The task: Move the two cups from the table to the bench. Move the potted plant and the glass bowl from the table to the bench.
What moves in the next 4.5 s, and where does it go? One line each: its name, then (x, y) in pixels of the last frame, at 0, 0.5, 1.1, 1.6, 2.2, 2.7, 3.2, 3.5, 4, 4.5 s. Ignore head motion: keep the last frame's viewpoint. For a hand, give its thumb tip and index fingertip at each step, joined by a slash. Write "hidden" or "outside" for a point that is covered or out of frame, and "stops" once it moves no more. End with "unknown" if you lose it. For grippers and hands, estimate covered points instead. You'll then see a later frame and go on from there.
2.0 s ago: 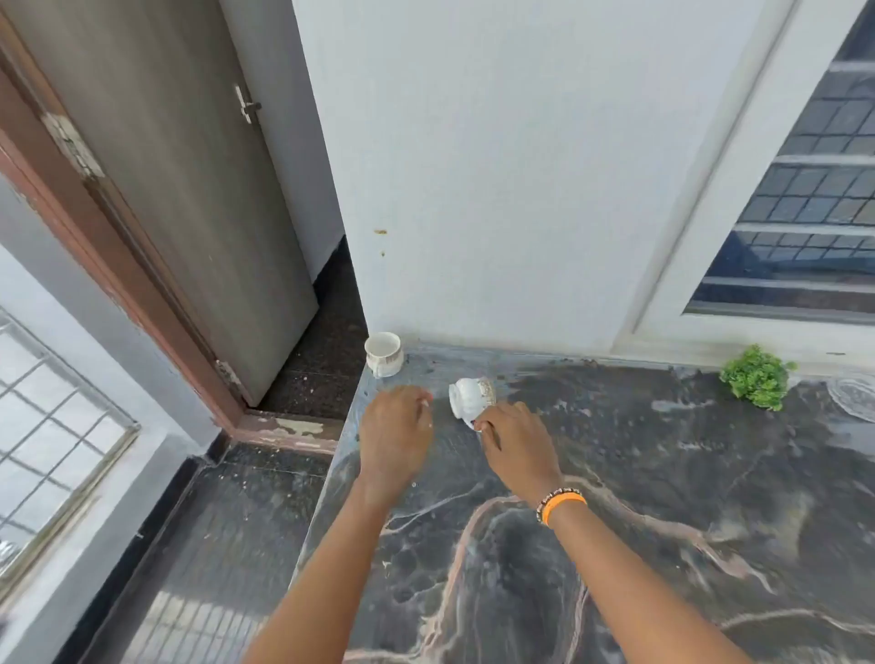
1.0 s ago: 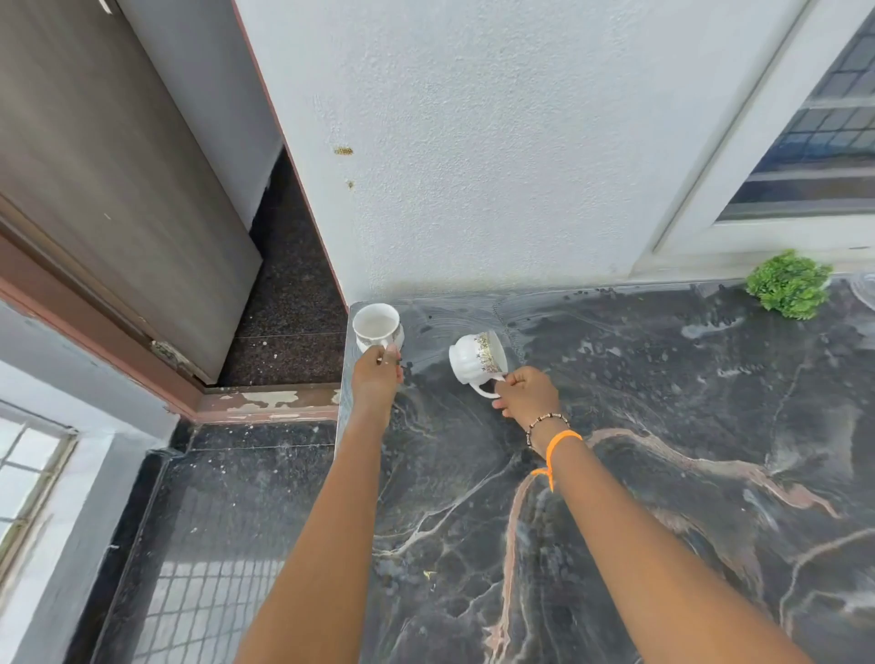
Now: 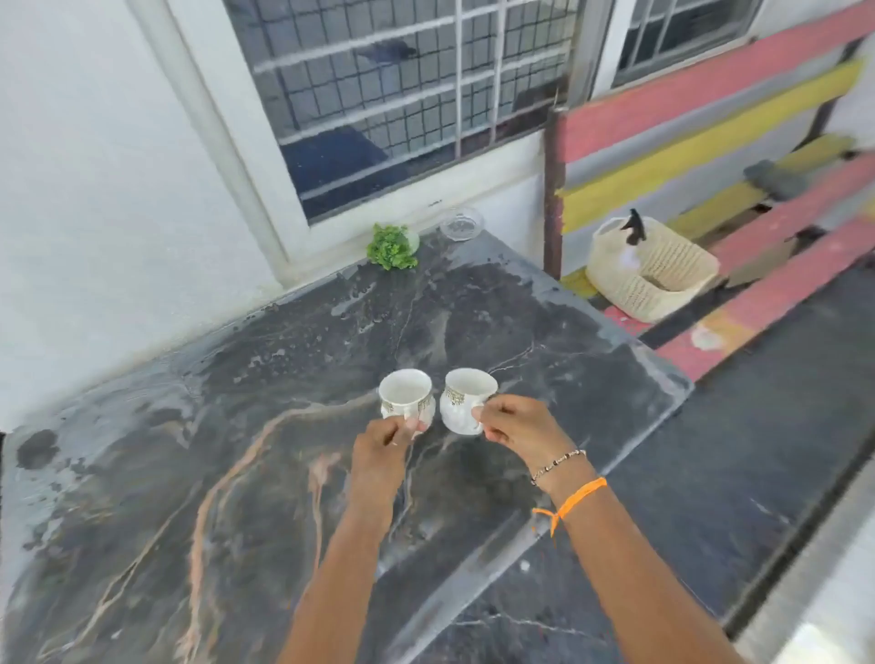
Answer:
white cup with gold pattern: (406, 398) (665, 364) (738, 323) (696, 327) (685, 345) stops
white cup with gold pattern: (468, 400) (731, 373) (787, 326) (732, 326) (714, 336) stops
left hand: (413, 418)/(424, 432) (672, 382)/(681, 388) (741, 341)/(734, 349) (701, 338)/(699, 345) (699, 365)/(696, 365) (697, 361)/(691, 360) (687, 324)/(704, 312) (613, 319)/(626, 305) (473, 302)/(474, 299) (424, 256)/(424, 263)
right hand: (471, 415)/(484, 427) (725, 385)/(754, 398) (781, 345)/(804, 346) (736, 345)/(747, 340) (721, 356)/(726, 354) (721, 352)/(725, 350) (704, 308)/(709, 309) (637, 295)/(641, 296) (495, 283)/(495, 286) (459, 246)/(445, 229)

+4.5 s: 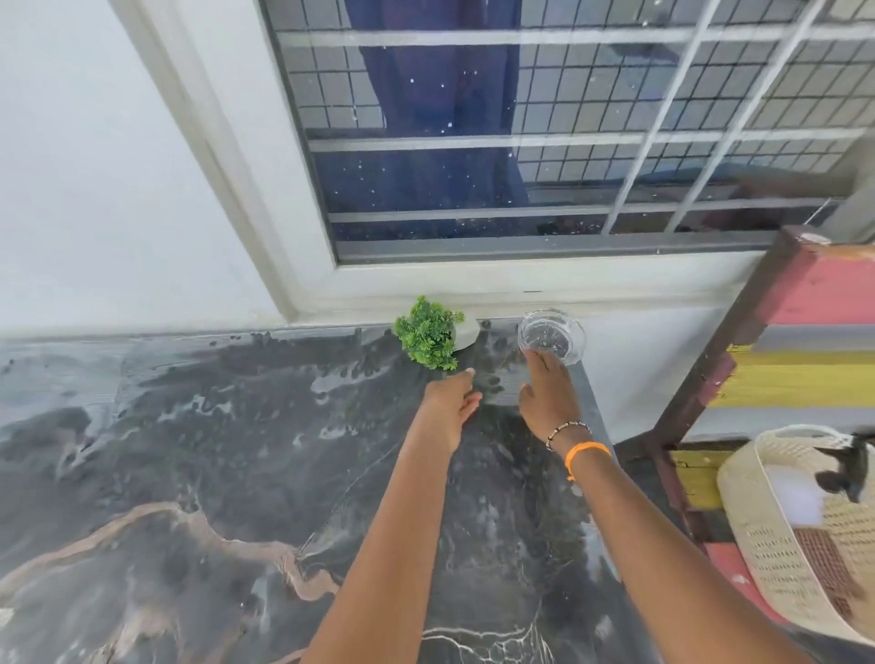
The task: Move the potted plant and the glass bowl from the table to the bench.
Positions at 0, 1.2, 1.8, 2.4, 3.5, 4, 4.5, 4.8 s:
small green plant in white pot: (433, 333) (438, 310) (512, 378) outside outside outside outside outside
clear glass bowl: (551, 337) (545, 348) (591, 404) outside outside outside outside outside
left hand: (471, 375)/(470, 378) (474, 329)/(433, 337) (535, 411)/(482, 380) outside/(834, 592) outside outside outside outside
right hand: (529, 384)/(526, 347) (563, 363)/(587, 358) (621, 415)/(632, 420) outside outside outside outside outside

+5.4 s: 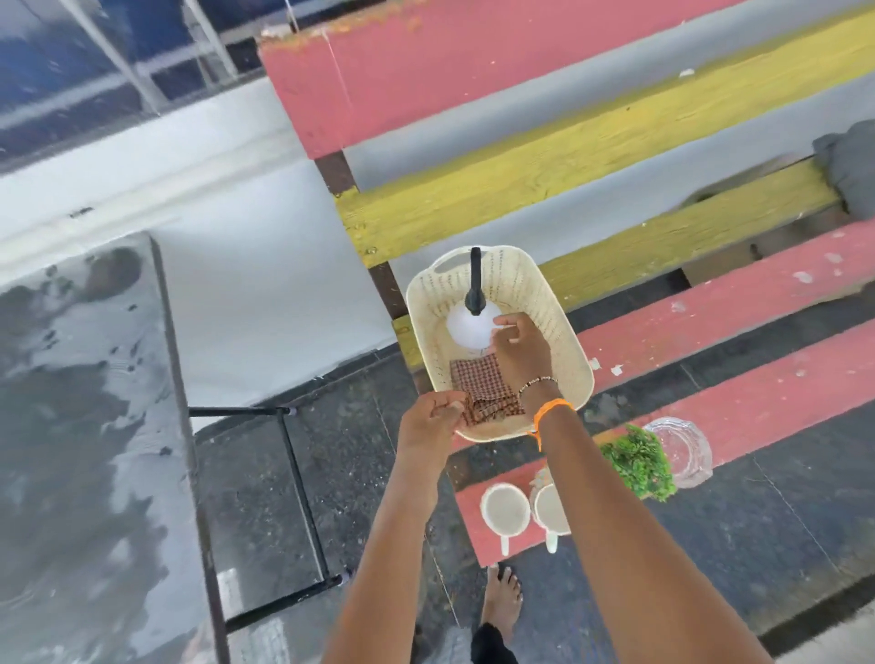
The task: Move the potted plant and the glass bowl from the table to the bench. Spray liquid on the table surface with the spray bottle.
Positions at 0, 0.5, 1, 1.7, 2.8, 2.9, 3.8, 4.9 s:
white spray bottle with black trigger: (473, 316) (471, 320) (413, 378) outside outside outside outside (10, 611)
left hand: (454, 408)/(466, 397) (423, 401)/(430, 390) (278, 483)/(290, 467) unknown
right hand: (497, 334)/(493, 323) (477, 316)/(475, 301) (394, 333)/(389, 317) outside outside outside outside outside

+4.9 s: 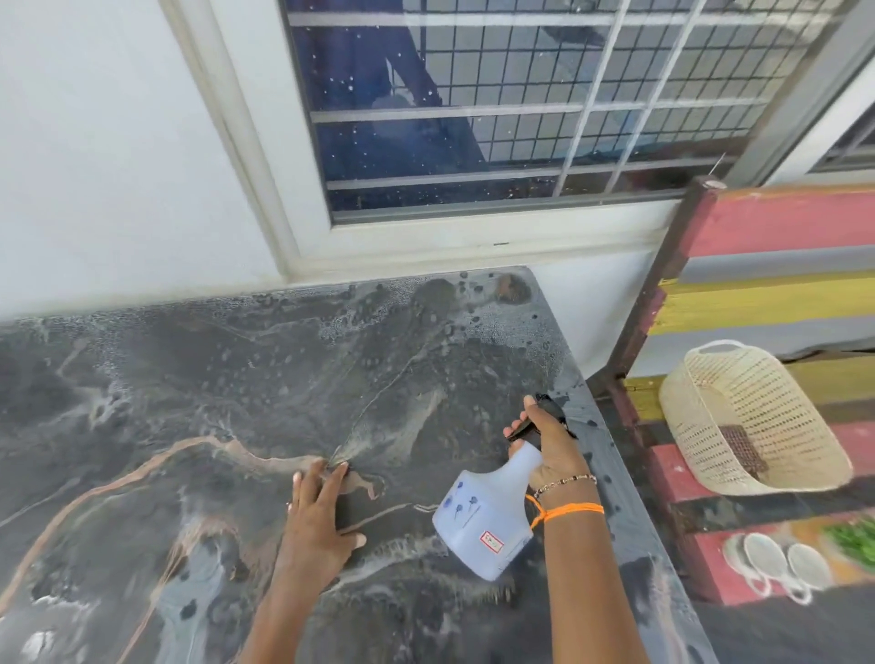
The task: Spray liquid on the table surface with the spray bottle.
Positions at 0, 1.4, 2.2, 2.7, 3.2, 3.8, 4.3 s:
white spray bottle with black trigger: (492, 508) outside outside outside (765, 661) (837, 505) (789, 390)
left hand: (362, 529)/(339, 459) outside outside outside/(593, 619) (632, 569)/(596, 476) (765, 499)/(741, 443) (770, 428)/(753, 397)
right hand: (522, 398)/(522, 416) outside outside (689, 663)/outside (654, 521)/(669, 530) (808, 423)/(825, 436) (769, 373)/(772, 373)

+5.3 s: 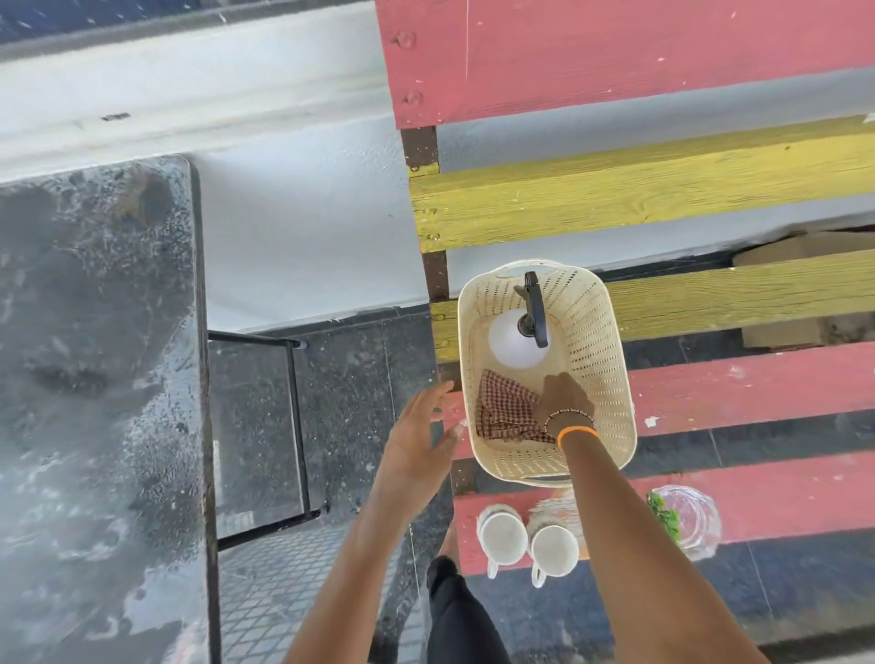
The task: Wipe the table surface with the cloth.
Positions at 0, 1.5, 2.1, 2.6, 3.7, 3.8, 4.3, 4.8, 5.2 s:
red checkered cloth: (513, 408) outside outside outside outside outside outside outside outside
left hand: (460, 424)/(455, 378) outside outside outside outside outside outside outside outside
right hand: (544, 401)/(547, 393) outside outside outside outside outside outside outside outside

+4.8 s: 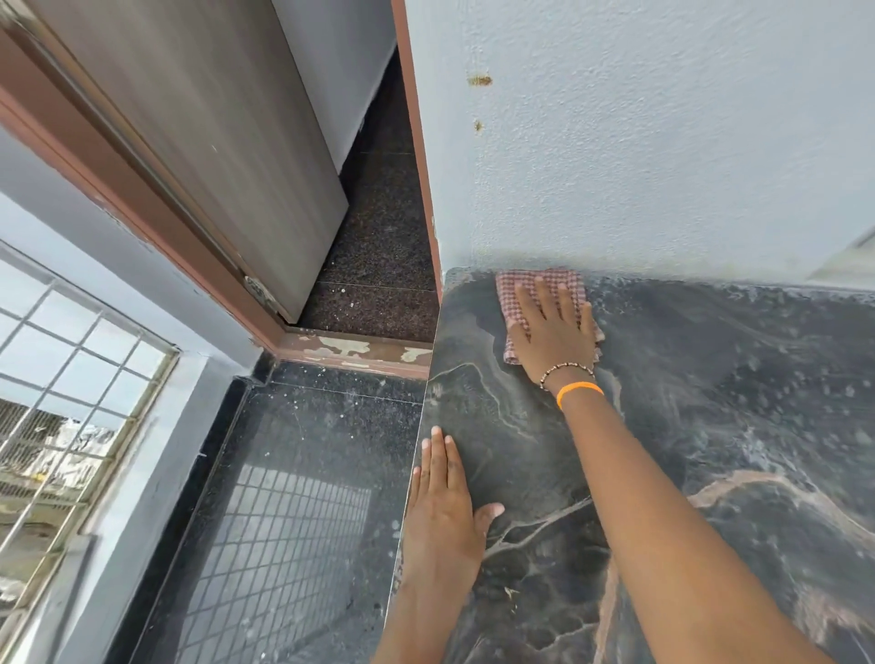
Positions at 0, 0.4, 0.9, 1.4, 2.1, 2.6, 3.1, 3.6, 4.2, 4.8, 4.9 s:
red checkered cloth: (547, 315) (528, 360) (533, 307) (570, 317) (638, 317) (728, 381) (636, 412) (811, 526) (742, 500) outside outside
left hand: (497, 487)/(439, 424) (496, 487)/(437, 421) (528, 497)/(463, 411) (535, 499)/(469, 410) (603, 524)/(549, 416) (608, 525)/(549, 415) (637, 601)/(554, 470) (625, 600)/(556, 471) (749, 616)/(640, 476) (851, 598)/(785, 459) (859, 604)/(787, 460)
right hand: (517, 323)/(522, 286) (482, 374)/(488, 324) (491, 306)/(498, 265) (525, 316)/(539, 271) (596, 320)/(600, 278) (676, 366)/(702, 324) (604, 435)/(587, 381) (758, 508)/(779, 455) (715, 541)/(687, 468) outside (863, 534)/(835, 470)

